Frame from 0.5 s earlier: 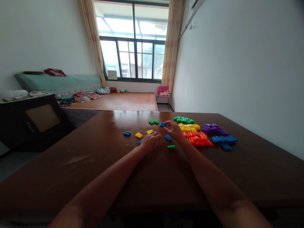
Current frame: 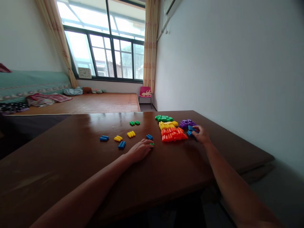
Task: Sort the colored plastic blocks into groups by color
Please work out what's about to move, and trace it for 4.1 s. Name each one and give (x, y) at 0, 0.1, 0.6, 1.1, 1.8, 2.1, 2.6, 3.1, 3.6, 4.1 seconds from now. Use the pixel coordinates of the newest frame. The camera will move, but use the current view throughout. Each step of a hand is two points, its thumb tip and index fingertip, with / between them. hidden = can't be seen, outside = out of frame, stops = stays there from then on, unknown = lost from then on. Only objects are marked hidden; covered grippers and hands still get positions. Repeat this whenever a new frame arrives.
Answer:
blue plastic block: (190, 129) (206, 133) (204, 138) (203, 139) (203, 139) (203, 139) (203, 139) (203, 139) hidden hidden
blue plastic block: (104, 138) (104, 138) (104, 138) (116, 142) (139, 151) (139, 146) (142, 146) (147, 144) (205, 134) (203, 131)
blue plastic block: (149, 137) (149, 137) (149, 137) (148, 140) (147, 144) (149, 144) (148, 145) (151, 143) (207, 135) (205, 131)
single green peg block: (153, 144) (150, 142) (140, 137) (144, 132) stops
left hand: (150, 149)/(155, 149) (147, 146)/(152, 147) (138, 142)/(141, 141) (106, 139)/(110, 136) (140, 156)/(144, 151) (143, 150)/(142, 145) (142, 150)/(144, 143) (144, 143)/(143, 135) (144, 143)/(143, 139) (138, 140)/(139, 138)
right hand: (192, 132)/(192, 128) (203, 135)/(203, 132) (206, 134)/(204, 130) (150, 143)/(144, 137) (147, 147)/(146, 144) (148, 146)/(147, 143) (148, 149)/(145, 142) (150, 148)/(147, 141) (203, 137)/(201, 134) (202, 132)/(201, 128)

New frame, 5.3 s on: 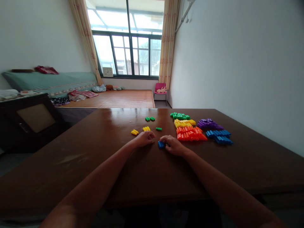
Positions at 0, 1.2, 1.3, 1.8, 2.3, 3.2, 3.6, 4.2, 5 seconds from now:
blue plastic block: (161, 145) (231, 138) (232, 138) (230, 141) (230, 141) hidden hidden hidden hidden
single green peg block: (159, 129) (159, 129) (159, 129) (159, 129) (157, 129) (187, 116) hidden hidden hidden
yellow two-peg block: (135, 132) (135, 132) (135, 132) (137, 131) (139, 130) (143, 130) stops
left hand: (153, 142)/(155, 139) (153, 139)/(154, 138) (152, 139)/(154, 139) (143, 129)/(145, 129) (140, 133)/(142, 129) (144, 133)/(145, 129) stops
right hand: (168, 146)/(160, 142) (232, 141)/(229, 134) (233, 142)/(230, 134) (236, 136)/(235, 128) (160, 132)/(156, 128) (187, 116)/(187, 116) (184, 116)/(185, 117) (188, 123)/(194, 126) (188, 123)/(192, 128)

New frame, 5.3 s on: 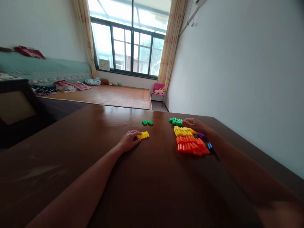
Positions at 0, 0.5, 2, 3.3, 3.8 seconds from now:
green plastic block: (150, 123) (149, 123) (177, 119) hidden hidden
green plastic block: (145, 123) (145, 123) (145, 123) (183, 117) hidden
right hand: (182, 123)/(182, 127) (149, 123)/(149, 121) (181, 120)/(175, 117) (181, 119)/(185, 121) (159, 124)/(158, 123)

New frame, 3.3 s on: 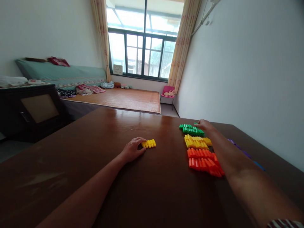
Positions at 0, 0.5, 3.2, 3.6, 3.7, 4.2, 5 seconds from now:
yellow three-peg block: (152, 143) (152, 143) (203, 137) (206, 137) (206, 137) hidden hidden
left hand: (144, 149)/(148, 142) (145, 149)/(147, 140) (144, 144)/(147, 143) (145, 144)/(147, 143) (145, 144)/(147, 143) (145, 144)/(147, 143) (140, 142)/(145, 137)
right hand: (194, 126)/(198, 129) (168, 131)/(167, 130) (196, 135)/(204, 136) (201, 135)/(209, 138) (202, 136)/(210, 139) (195, 137)/(200, 138) (145, 150)/(144, 144)

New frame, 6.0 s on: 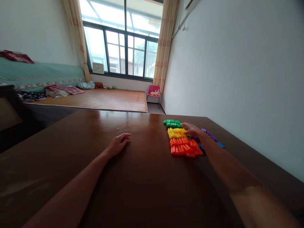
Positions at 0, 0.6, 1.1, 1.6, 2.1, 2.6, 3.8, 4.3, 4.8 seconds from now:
yellow two-peg block: (184, 131) (190, 133) hidden hidden hidden hidden hidden hidden hidden
bunch of orange blocks: (184, 148) (184, 148) (184, 148) (184, 148) (184, 148) (169, 151) (136, 136) (140, 134) (139, 132)
bunch of blue blocks: (221, 146) (221, 146) (221, 146) (221, 146) (210, 149) (187, 154) (142, 148) (142, 144) (137, 162)
left hand: (128, 140)/(131, 136) (130, 138)/(130, 137) (129, 134)/(126, 141) (131, 139)/(131, 138) (137, 143)/(138, 140) (150, 169)/(153, 144) (124, 139)/(122, 132) (126, 138)/(125, 133) (129, 138)/(128, 134)
right hand: (185, 133)/(180, 126) (231, 130)/(221, 129) (243, 147)/(233, 146) (236, 143)/(226, 143) (214, 143)/(208, 142) (188, 143)/(186, 140) (164, 168)/(151, 152) (159, 142)/(156, 133) (175, 128)/(174, 130)

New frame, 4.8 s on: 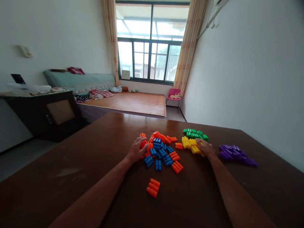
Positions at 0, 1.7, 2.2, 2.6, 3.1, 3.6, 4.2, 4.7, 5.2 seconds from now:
bunch of orange blocks: (158, 141) (153, 135) (150, 136) (151, 132) (151, 132) (151, 132) (146, 140) (134, 141) (138, 134)
bunch of blue blocks: (159, 154) (159, 154) (159, 154) (159, 154) (159, 154) (159, 154) (142, 171) (131, 164) (137, 162)
bunch of yellow blocks: (192, 145) (160, 160) (160, 160) (160, 160) (160, 160) (160, 160) (157, 159) (144, 148) (143, 147)
bunch of green blocks: (196, 134) hidden (173, 147) (172, 149) (172, 149) (172, 149) (169, 149) (152, 137) (158, 139)
bunch of purple blocks: (237, 155) (237, 155) (237, 155) (237, 155) (237, 155) (225, 151) (181, 150) (164, 151) (172, 157)
left hand: (147, 145)/(147, 140) (149, 146)/(150, 141) (148, 145)/(149, 141) (151, 148)/(153, 143) (149, 147)/(152, 142) (150, 146)/(153, 142) (174, 215)/(184, 196) (157, 164)/(164, 159) (132, 137)/(133, 135)

